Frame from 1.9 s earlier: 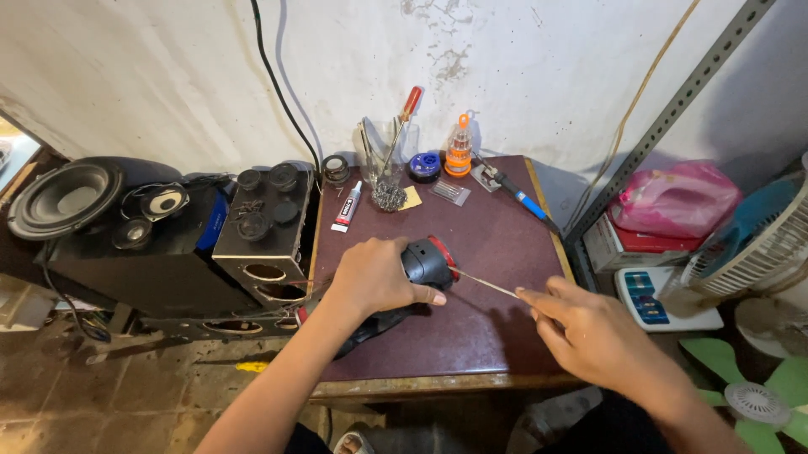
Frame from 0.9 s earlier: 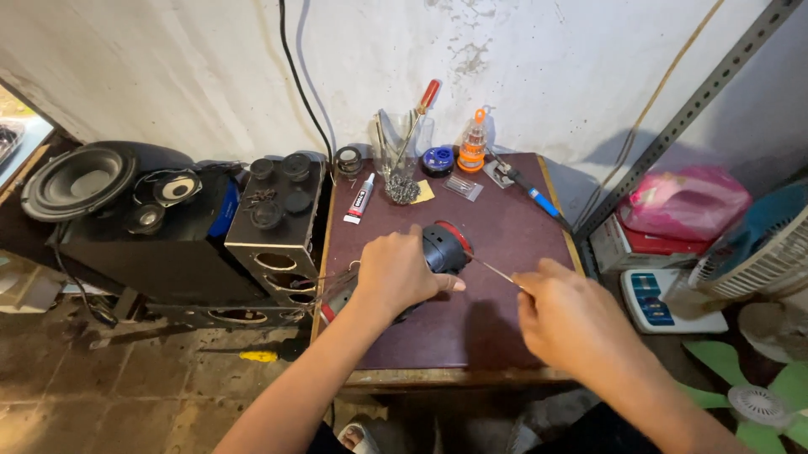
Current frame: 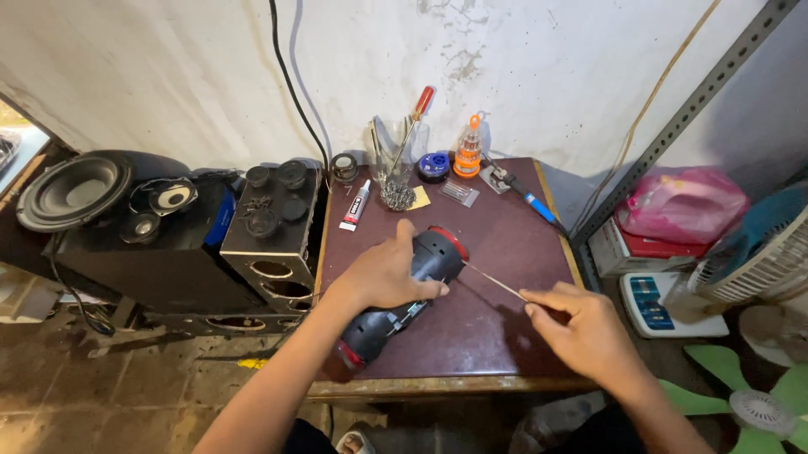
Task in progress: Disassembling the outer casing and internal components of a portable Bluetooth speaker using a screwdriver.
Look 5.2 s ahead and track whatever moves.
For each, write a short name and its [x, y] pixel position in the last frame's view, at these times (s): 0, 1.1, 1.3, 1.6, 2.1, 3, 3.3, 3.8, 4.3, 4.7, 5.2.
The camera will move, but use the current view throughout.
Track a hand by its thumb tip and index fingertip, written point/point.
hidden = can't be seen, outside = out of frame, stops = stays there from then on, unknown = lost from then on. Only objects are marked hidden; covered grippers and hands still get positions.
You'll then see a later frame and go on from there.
black portable Bluetooth speaker: [399, 300] [400, 274] [403, 275] [404, 279] [407, 285] [406, 284] [404, 284] [405, 285] [404, 288] stops
red and black end ring: [452, 243] [455, 233] [461, 236] [469, 252] [476, 261] [474, 257] [472, 254] [474, 259] [471, 254] [471, 253] [476, 274]
orange-handled screwdriver: [518, 295] [495, 314] [511, 313] [544, 322] [547, 326] [530, 308] [539, 315] [565, 297] [521, 329] [545, 328] [515, 278]
left hand: [446, 293]/[412, 248] [446, 290]/[426, 239] [453, 276]/[424, 224] [454, 297]/[430, 243] [454, 308]/[447, 233] [453, 306]/[440, 239] [452, 302]/[434, 239] [464, 302]/[433, 259] [464, 294]/[429, 264] [467, 294]/[430, 260] [452, 314]/[448, 248]
right hand: [529, 308]/[519, 293] [491, 327]/[488, 316] [509, 327]/[501, 316] [554, 332]/[543, 322] [540, 332]/[531, 319] [522, 321]/[523, 319] [528, 324]/[523, 309] [548, 301]/[551, 311] [513, 348]/[513, 315] [531, 330]/[525, 319] [505, 293]/[512, 286]

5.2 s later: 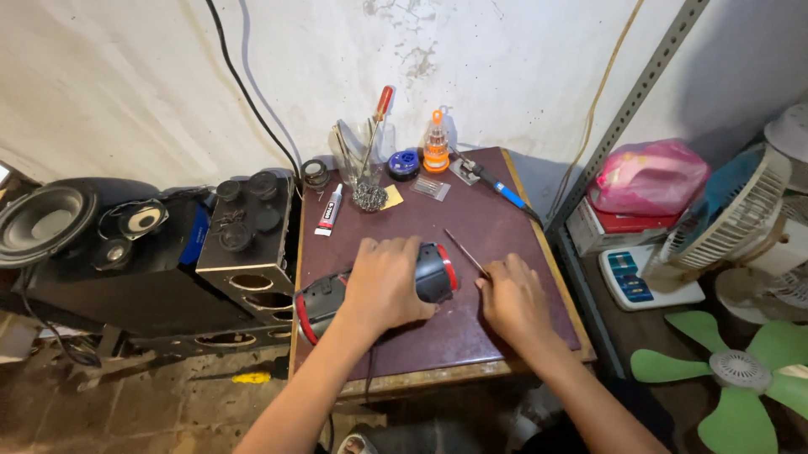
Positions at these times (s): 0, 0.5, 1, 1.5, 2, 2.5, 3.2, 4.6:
black portable Bluetooth speaker: [376, 293] [381, 298] [381, 294] [380, 288] [377, 288] [379, 283] [375, 281] [375, 272]
red and black end ring: [447, 267] [456, 280] [457, 287] [452, 284] [452, 290] [451, 284] [449, 281] [447, 261]
orange-handled screwdriver: [480, 267] [431, 231] stops
left hand: [427, 309]/[417, 244] [425, 315]/[425, 248] [418, 321]/[409, 255] [413, 319]/[409, 256] [410, 323]/[410, 258] [409, 319]/[408, 260] [410, 313]/[409, 254] [414, 300]/[390, 261]
right hand: [480, 283]/[487, 275] [460, 262]/[452, 238] [445, 266]/[429, 252] [426, 247]/[428, 249] [418, 257]/[433, 258] [426, 248]/[429, 249] [440, 274]/[432, 256] [449, 286]/[448, 246]

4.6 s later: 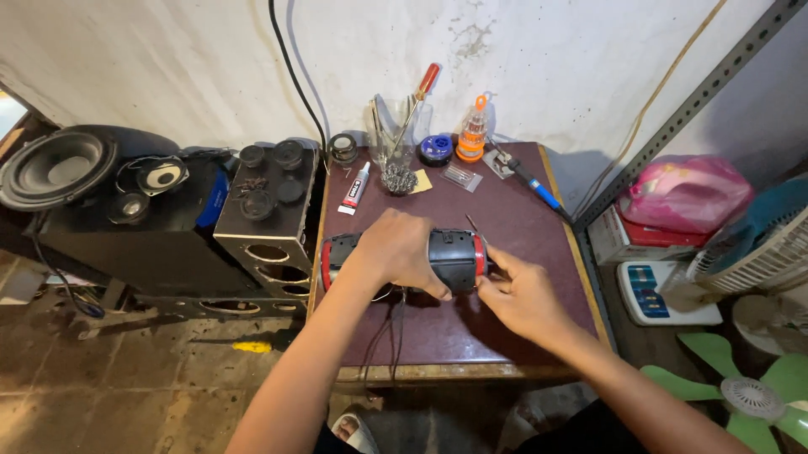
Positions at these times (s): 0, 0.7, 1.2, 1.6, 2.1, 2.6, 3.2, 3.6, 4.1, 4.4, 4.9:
black portable Bluetooth speaker: [404, 261] [405, 258] [400, 259] [397, 261] stops
red and black end ring: [480, 259] [479, 250] [474, 248] [469, 243] [463, 232] [466, 236] [466, 236] [467, 239] [457, 230] stops
orange-handled screwdriver: [484, 241] [484, 241] [484, 241] [500, 261] [545, 293] [535, 302] [536, 298] [534, 299] [546, 263] [487, 228] [476, 230]
left hand: [443, 295]/[420, 251] [446, 289]/[417, 251] [448, 292]/[421, 244] [449, 287]/[437, 218] [454, 277]/[423, 219] [459, 273]/[436, 214] [462, 273]/[437, 213] [463, 279]/[435, 226] [456, 266]/[432, 208] [453, 276]/[431, 220] [451, 275]/[428, 221]
right hand: [477, 284]/[480, 242] [478, 275]/[479, 243] [495, 267]/[490, 245] [501, 286]/[510, 273] [551, 308]/[538, 304] [542, 321]/[532, 310] [536, 315]/[526, 309] [531, 313]/[536, 330] [550, 274]/[539, 283] [490, 244]/[498, 234] [428, 103]/[424, 93]

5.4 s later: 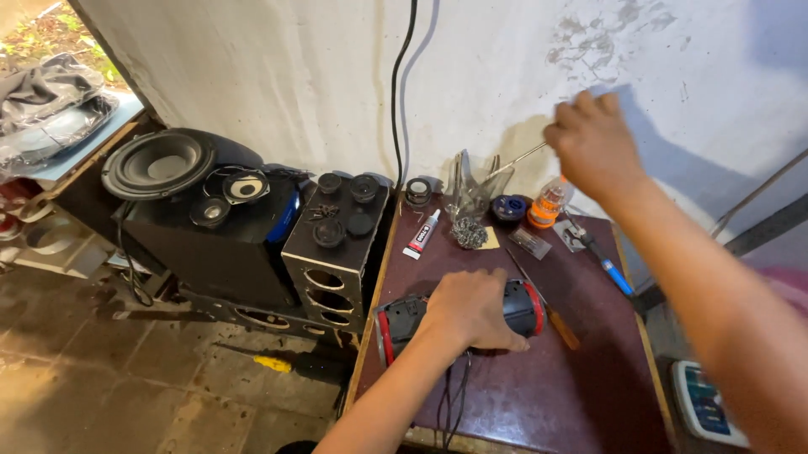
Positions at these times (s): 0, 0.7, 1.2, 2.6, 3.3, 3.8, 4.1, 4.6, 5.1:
black portable Bluetooth speaker: [460, 322] [458, 322] [461, 320] [454, 322] [452, 319] [448, 317] [448, 316] [444, 309] [450, 303]
red and black end ring: [535, 308] [538, 311] [539, 310] [528, 298] [523, 292] [518, 290] [515, 285] [507, 275] [518, 288]
long red-handled screwdriver: [535, 149] [620, 383] [616, 404] [581, 387] [527, 383] [556, 373] [520, 378] [575, 388] [561, 396]
left hand: [523, 348]/[499, 284] [531, 351]/[506, 283] [534, 351]/[504, 288] [520, 341]/[492, 283] [523, 329]/[482, 279] [518, 326]/[482, 278] [518, 322]/[476, 277] [509, 315]/[462, 259] [506, 292]/[490, 291]
right hand: [558, 138]/[557, 141] [652, 421]/[625, 394] [632, 428]/[610, 394] [594, 417]/[574, 391] [524, 404]/[512, 380] [560, 396]/[545, 379] [517, 392]/[504, 370] [582, 403]/[555, 389] [570, 415]/[547, 399]

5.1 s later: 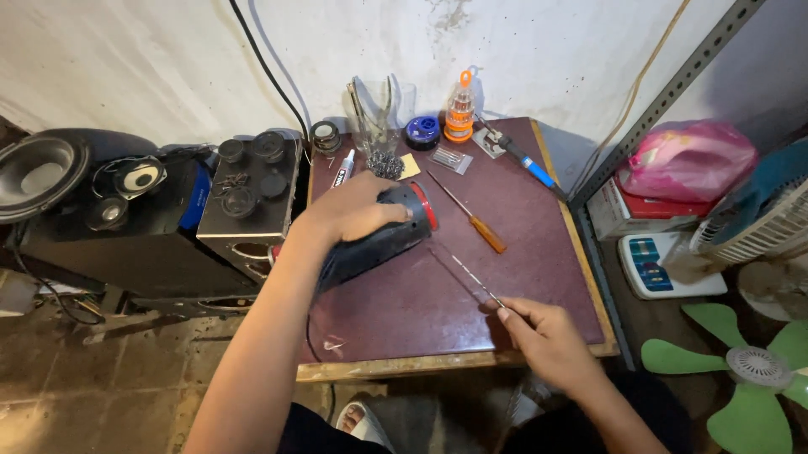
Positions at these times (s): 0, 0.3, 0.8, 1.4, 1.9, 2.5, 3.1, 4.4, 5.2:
long red-handled screwdriver: [494, 298] [489, 295] [500, 282] [453, 297] [477, 289] [490, 292] [494, 282] [473, 287] [508, 295]
left hand: [409, 213]/[402, 217] [417, 252]/[408, 187] [423, 254]/[414, 193] [423, 247]/[407, 186] [420, 256]/[395, 193] [418, 224]/[415, 177] [431, 250]/[414, 184] [433, 243]/[418, 178] [436, 244]/[405, 195]
right hand: [502, 312]/[483, 304] [497, 307]/[479, 299] [514, 296]/[494, 288] [451, 312]/[437, 306] [476, 298]/[460, 293] [498, 305]/[478, 300] [503, 298]/[482, 289] [477, 301]/[458, 294] [512, 314]/[495, 316]

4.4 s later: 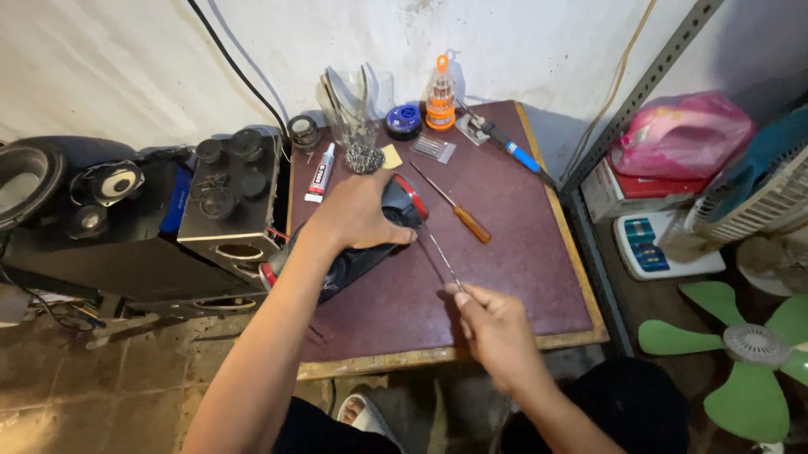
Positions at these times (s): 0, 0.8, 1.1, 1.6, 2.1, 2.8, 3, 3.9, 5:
black portable Bluetooth speaker: [350, 242] [348, 246] [350, 245] [350, 245] [348, 247] [356, 255] [359, 241] [357, 241] [362, 255]
red and black end ring: [413, 198] [413, 199] [424, 213] [427, 217] [450, 239] [514, 196] [527, 197] [518, 193] [469, 164]
long red-handled screwdriver: [456, 280] [492, 287] [502, 201] [467, 189] stops
left hand: [412, 238]/[395, 171] [413, 239]/[383, 189] [411, 260]/[399, 191] [414, 264]/[402, 195] [405, 289]/[419, 211] [419, 289]/[425, 215] [408, 297]/[409, 197] [427, 273]/[397, 199] [413, 292]/[397, 217]
right hand: [460, 295]/[441, 288] [496, 306]/[479, 309] [505, 215]/[505, 204] [453, 215]/[451, 175] [460, 272]/[432, 209] [562, 171]/[485, 179] [579, 169]/[498, 184] [530, 180]/[502, 194] [476, 180]/[503, 178]

